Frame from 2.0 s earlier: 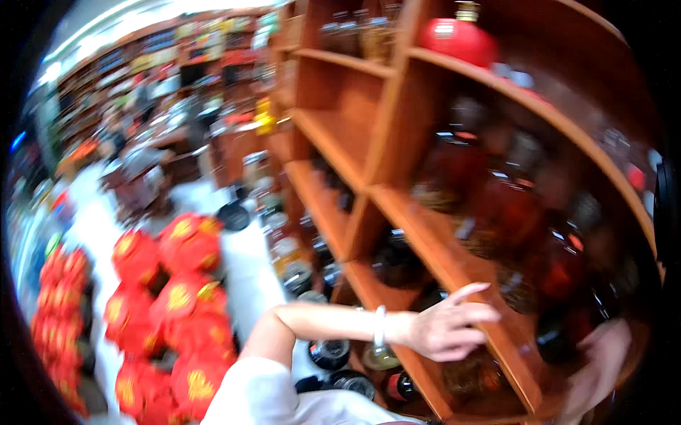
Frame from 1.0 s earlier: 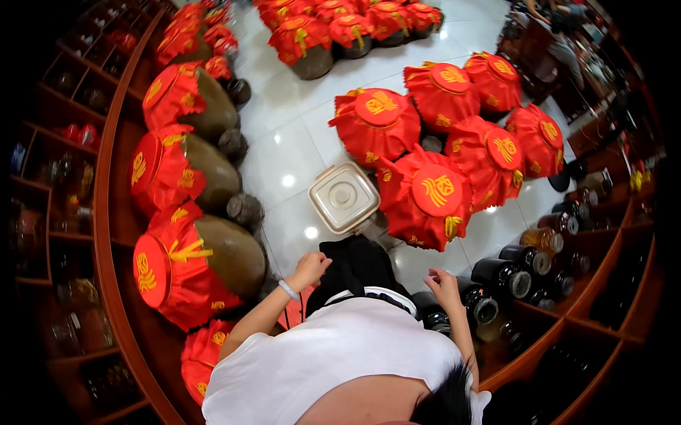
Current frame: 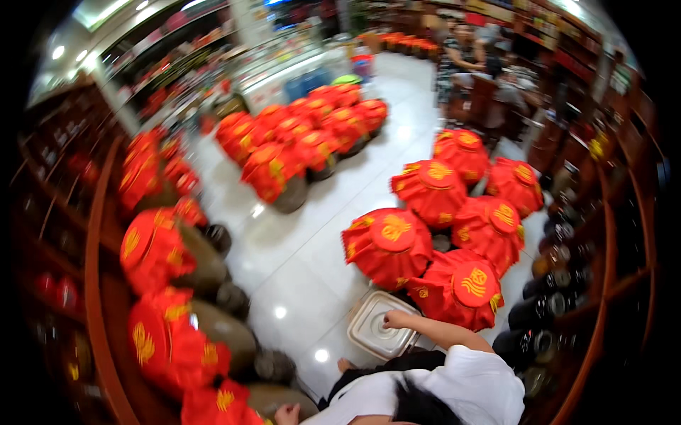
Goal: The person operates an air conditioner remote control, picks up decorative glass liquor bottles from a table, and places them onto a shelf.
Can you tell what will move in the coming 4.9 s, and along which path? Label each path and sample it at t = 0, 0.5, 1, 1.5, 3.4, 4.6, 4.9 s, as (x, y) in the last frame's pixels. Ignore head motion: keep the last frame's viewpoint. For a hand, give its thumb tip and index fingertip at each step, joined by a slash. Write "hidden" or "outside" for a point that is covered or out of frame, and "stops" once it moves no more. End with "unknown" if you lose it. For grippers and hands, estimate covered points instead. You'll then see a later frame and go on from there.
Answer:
left hand: (295, 406)/(292, 407) (299, 301)/(297, 300) (260, 239)/(261, 244) (266, 185)/(264, 188) (391, 80)/(390, 82) (400, 60)/(399, 61) (385, 58)/(384, 58)
right hand: (384, 328)/(386, 322) (402, 323)/(409, 324) (348, 202)/(352, 205) (399, 234)/(399, 238) (442, 100)/(444, 102) (434, 71)/(436, 72) (428, 53)/(429, 55)

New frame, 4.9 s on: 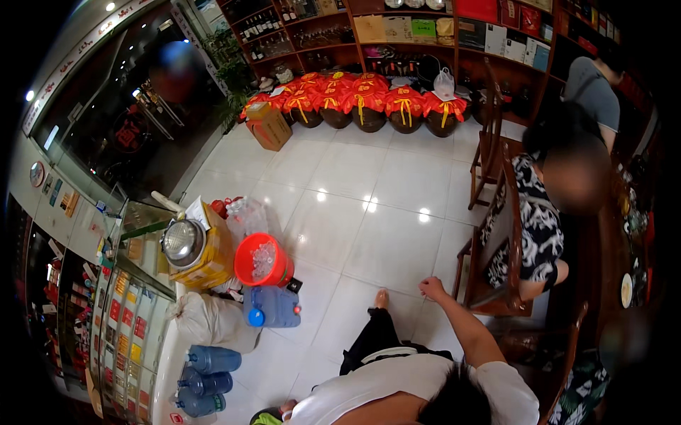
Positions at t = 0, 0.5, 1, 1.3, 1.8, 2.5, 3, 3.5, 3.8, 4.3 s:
left hand: (297, 396)/(296, 397) (321, 211)/(321, 214) (348, 181)/(346, 185) (314, 207)/(314, 211) (369, 105)/(369, 106) (426, 94)/(425, 95) (477, 90)/(476, 90) (519, 97)/(517, 98) (522, 93)/(519, 94) (565, 119)/(563, 118)
right hand: (419, 286)/(421, 289) (464, 272)/(463, 275) (448, 203)/(451, 205) (440, 149)/(440, 152) (454, 153)/(453, 156) (495, 73)/(497, 75) (506, 111)/(508, 116) (520, 144)/(518, 147) (571, 142)/(570, 145) (574, 154)/(574, 156)

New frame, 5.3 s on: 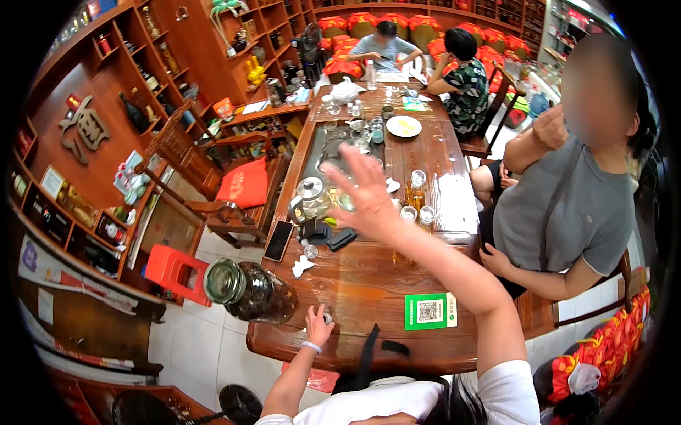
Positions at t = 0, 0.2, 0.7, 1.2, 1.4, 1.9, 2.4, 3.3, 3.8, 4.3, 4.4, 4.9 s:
round glass decanter of amber liquor: (402, 236) (402, 236) (402, 236) (402, 236) (402, 236) (408, 230) (373, 279) (355, 357) (465, 387) (547, 373) (560, 369) (627, 345)
slender glass bottle of amber liquor: (422, 228) (422, 228) (422, 228) (434, 238) (435, 245) (436, 317) (434, 320) (440, 387) outside outside outside (578, 413)
left hand: (332, 324)/(322, 306) (331, 328)/(331, 315) (322, 318)/(318, 302) (345, 315)/(343, 303) (372, 286)/(369, 275) (421, 239)/(399, 218) (366, 278)/(368, 268) (351, 366)/(351, 351) (462, 397)/(468, 382) (548, 378)/(552, 367) (561, 373)/(565, 363) unknown
right hand: (334, 213)/(326, 171) (380, 222)/(383, 188) (419, 238)/(441, 228) (428, 223)/(437, 228) (435, 233)/(445, 232) (431, 317)/(445, 309) (430, 333)/(431, 303) (450, 374)/(453, 375) outside outside outside (583, 415)/(582, 417)

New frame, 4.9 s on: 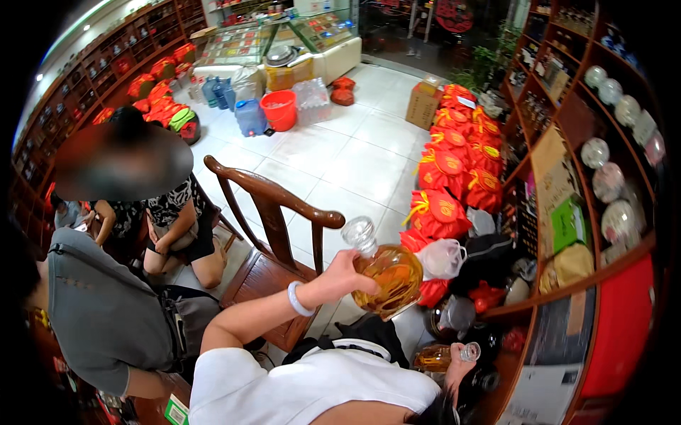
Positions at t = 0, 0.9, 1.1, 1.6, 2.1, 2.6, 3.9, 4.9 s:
round glass decanter of amber liquor: (384, 276) (279, 152) (270, 139) (263, 121) (226, 126) (194, 105) (121, 137) (82, 159)
slender glass bottle of amber liquor: (438, 357) (388, 149) (374, 134) (328, 102) (266, 91) (232, 92) (146, 120) (100, 137)
left hand: (378, 287)/(381, 267) (283, 142)/(271, 142) (276, 127)/(264, 129) (265, 108)/(255, 112) (225, 113)/(218, 121) (192, 96)/(188, 101) (118, 131)/(116, 136) (80, 154)/(79, 156)
right hand: (454, 347)/(458, 348) (385, 136)/(388, 135) (371, 122)/(372, 122) (323, 96)/(325, 96) (263, 88)/(264, 87) (229, 85)/(230, 83) (143, 118)/(144, 117) (99, 135)/(100, 133)

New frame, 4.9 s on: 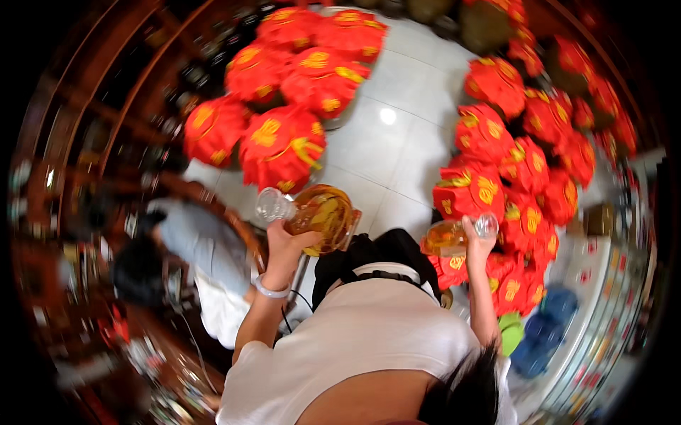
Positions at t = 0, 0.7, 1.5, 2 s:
round glass decanter of amber liquor: (317, 218) (326, 55) outside outside
slender glass bottle of amber liquor: (451, 237) (435, 49) outside outside
left hand: (317, 236)/(311, 214) (325, 58)/(319, 55) outside outside
right hand: (465, 219)/(474, 218) (445, 32)/(452, 38) outside outside

